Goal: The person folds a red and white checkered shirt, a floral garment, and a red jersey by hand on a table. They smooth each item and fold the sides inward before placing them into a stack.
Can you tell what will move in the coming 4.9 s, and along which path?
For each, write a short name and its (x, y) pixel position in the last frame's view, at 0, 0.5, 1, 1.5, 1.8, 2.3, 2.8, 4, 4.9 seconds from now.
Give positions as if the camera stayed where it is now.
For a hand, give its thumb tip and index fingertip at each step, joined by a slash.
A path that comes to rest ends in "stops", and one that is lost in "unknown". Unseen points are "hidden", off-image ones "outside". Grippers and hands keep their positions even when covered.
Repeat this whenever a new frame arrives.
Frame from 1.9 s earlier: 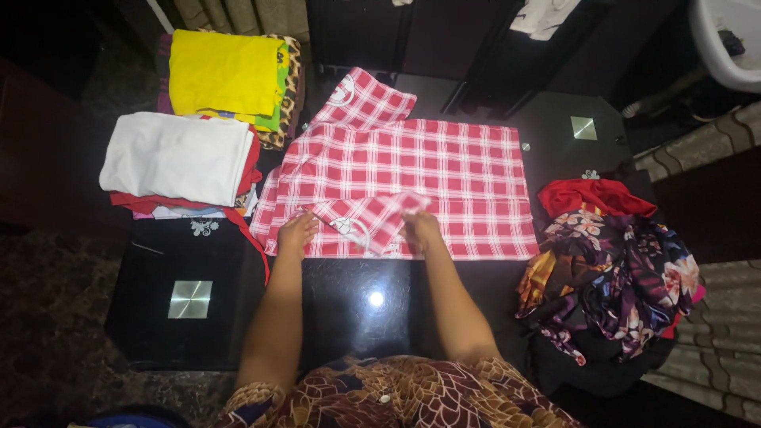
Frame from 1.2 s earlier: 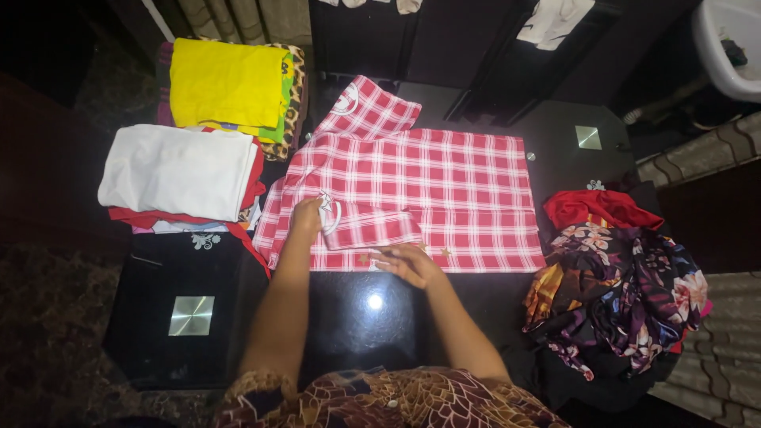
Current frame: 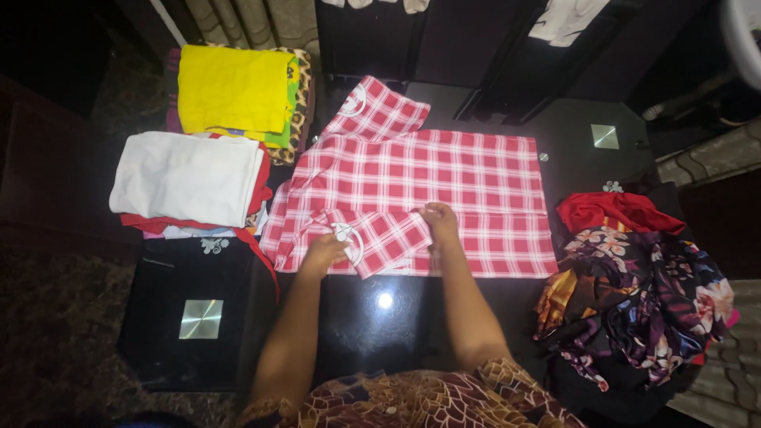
red and white checkered shirt: (407, 197) (403, 190) (401, 191) (402, 193) (402, 193) (402, 193) (397, 202) (393, 213) (394, 226)
left hand: (344, 238)/(345, 235) (327, 210)/(324, 208) (358, 223)/(344, 200) (357, 229)/(333, 203) (351, 237)/(325, 211) (348, 169)/(328, 147) (354, 174)/(333, 149) (309, 174)/(312, 171) (295, 181)/(280, 189)
right hand: (420, 209)/(424, 207) (406, 198)/(413, 209) (379, 225)/(385, 207) (394, 223)/(409, 199) (403, 232)/(415, 208) (422, 152)/(435, 142) (386, 111)/(403, 85) (478, 184)/(470, 188) (535, 209)/(534, 208)

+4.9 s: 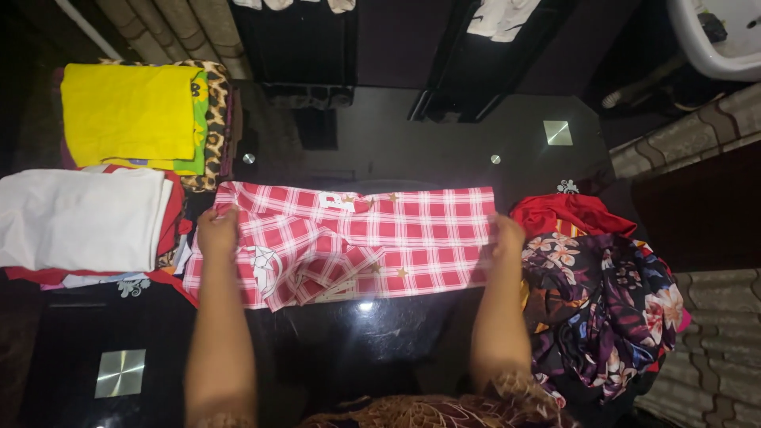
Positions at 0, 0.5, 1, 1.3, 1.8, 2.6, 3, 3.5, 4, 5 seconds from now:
red and white checkered shirt: (354, 241) (361, 232) (388, 232) (379, 228) (375, 230) (354, 212) (339, 213) (347, 217) (357, 218) (357, 214)
left hand: (237, 207)/(221, 216) (234, 205)/(229, 207) (262, 197)/(260, 209) (243, 195)/(243, 196) (247, 219)/(245, 215) (226, 257)/(203, 251) (262, 277)/(239, 249) (300, 265)/(309, 233) (317, 287)/(322, 244) (291, 207)/(276, 207)
right hand: (494, 215)/(494, 215) (486, 169)/(488, 169) (508, 177)/(520, 164) (510, 195)/(517, 189) (511, 187)/(519, 184) (238, 216)/(231, 191) (223, 210)/(225, 178) (323, 239)/(323, 223) (365, 239)/(376, 231) (368, 192)/(376, 199)

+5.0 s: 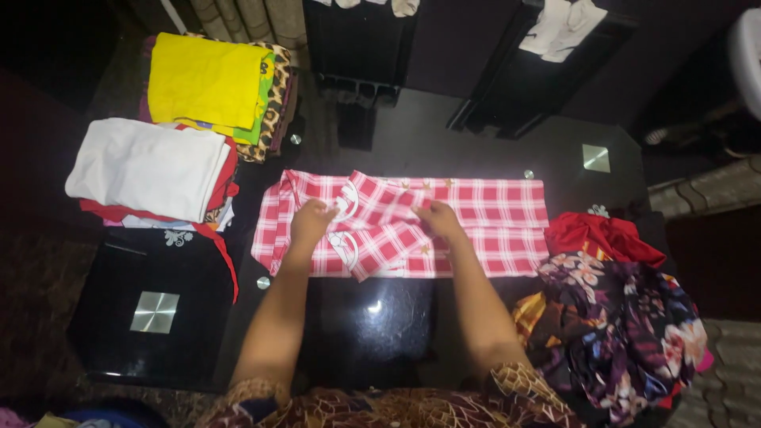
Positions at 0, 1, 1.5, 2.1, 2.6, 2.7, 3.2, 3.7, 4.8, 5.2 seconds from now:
red and white checkered shirt: (402, 226) (408, 221) (408, 221) (408, 221) (396, 230) (393, 232) (401, 230) (395, 234) (381, 232) (378, 231)
left hand: (337, 209)/(322, 207) (326, 188)/(307, 167) (314, 184)/(301, 161) (385, 218)/(378, 196) (481, 240)/(481, 215) (492, 249)/(492, 225) (498, 252)/(494, 229) (441, 209)/(459, 214) (432, 257)/(418, 250) (419, 258)/(408, 248)
right hand: (414, 206)/(420, 213) (374, 216)/(380, 195) (365, 224)/(371, 200) (419, 217)/(422, 194) (527, 219)/(549, 214) (531, 223)/(554, 220) (519, 222)/(520, 218) (446, 224)/(466, 197) (470, 251)/(482, 231) (468, 240)/(479, 235)

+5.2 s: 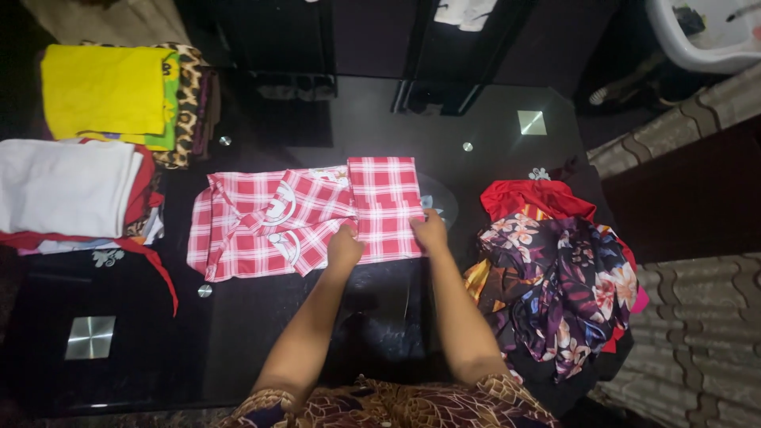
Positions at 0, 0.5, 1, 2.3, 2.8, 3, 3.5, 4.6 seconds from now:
red and white checkered shirt: (312, 220) (307, 215) (310, 217) (286, 201) (286, 208) (289, 205) (271, 202) (358, 230)
left hand: (364, 241)/(352, 233) (363, 198)/(345, 194) (367, 202)/(358, 202) (324, 193)/(336, 194) (237, 200)/(261, 204) (258, 207)/(265, 213) (250, 212)/(231, 202) (292, 189)/(285, 185)
right hand: (411, 216)/(422, 209) (409, 214)/(415, 216) (407, 214)/(413, 217) (320, 196)/(316, 189) (248, 213)/(266, 203) (248, 214)/(265, 208) (290, 221)/(302, 191) (415, 210)/(411, 198)

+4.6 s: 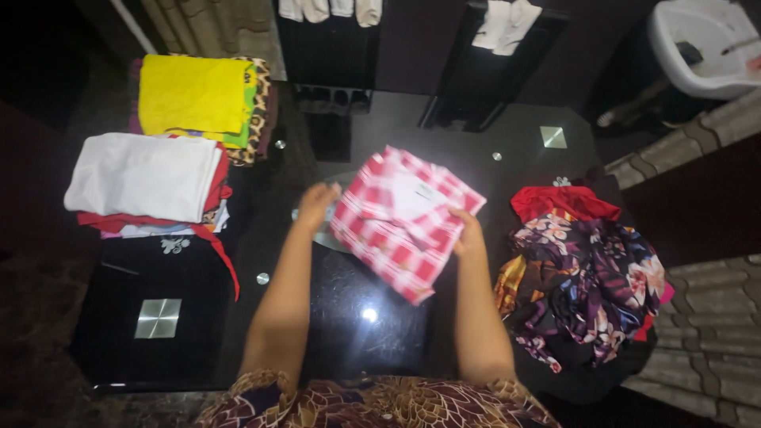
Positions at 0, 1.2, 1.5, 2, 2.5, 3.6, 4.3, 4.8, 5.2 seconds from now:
red and white checkered shirt: (404, 221) (399, 253) (400, 246) (407, 246) (406, 237) (268, 175) (215, 117) (203, 88) (203, 88)
left hand: (338, 188)/(328, 186) (372, 231)/(369, 229) (362, 225)/(360, 224) (374, 239)/(364, 239) (371, 228)/(349, 227) (179, 191)/(182, 181) (172, 153)/(186, 151) (182, 171)/(160, 139) (285, 260)/(294, 243)
right hand: (450, 208)/(445, 199) (441, 230)/(444, 224) (446, 226)/(450, 225) (446, 239)/(442, 239) (451, 239)/(462, 240) (272, 155)/(266, 143) (160, 89)/(159, 56) (178, 154)/(184, 104) (293, 245)/(292, 205)

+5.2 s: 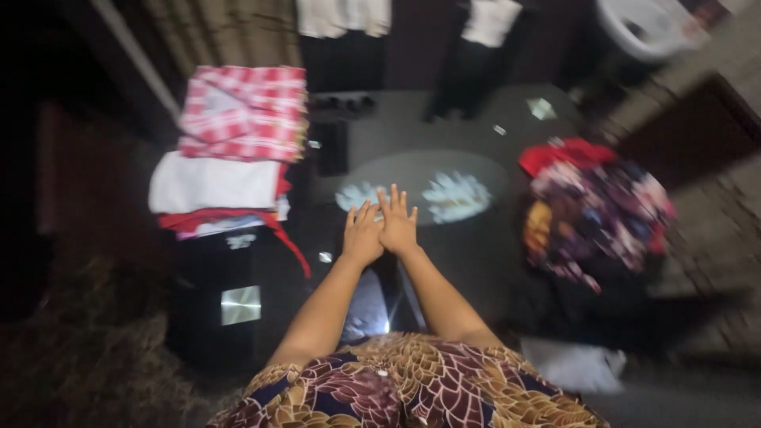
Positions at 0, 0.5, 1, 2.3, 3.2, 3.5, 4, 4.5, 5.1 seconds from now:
red jersey: (564, 155) (564, 155) (564, 155) (564, 155) (564, 155) (538, 153) (636, 63) (473, 99) (368, 191)
left hand: (384, 235)/(389, 220) (473, 264)/(477, 252) (508, 271)/(513, 260) (533, 208)/(537, 197) (552, 179)/(559, 164) (530, 181)/(530, 173) (508, 173)/(503, 164) (437, 147)/(443, 149) (347, 244)/(345, 238)
right hand: (383, 224)/(381, 187) (473, 256)/(479, 214) (517, 261)/(532, 219) (536, 198)/(541, 161) (575, 149)/(607, 123) (544, 163)/(569, 153) (634, 35)/(642, 40) (486, 123)/(487, 127) (392, 269)/(404, 273)

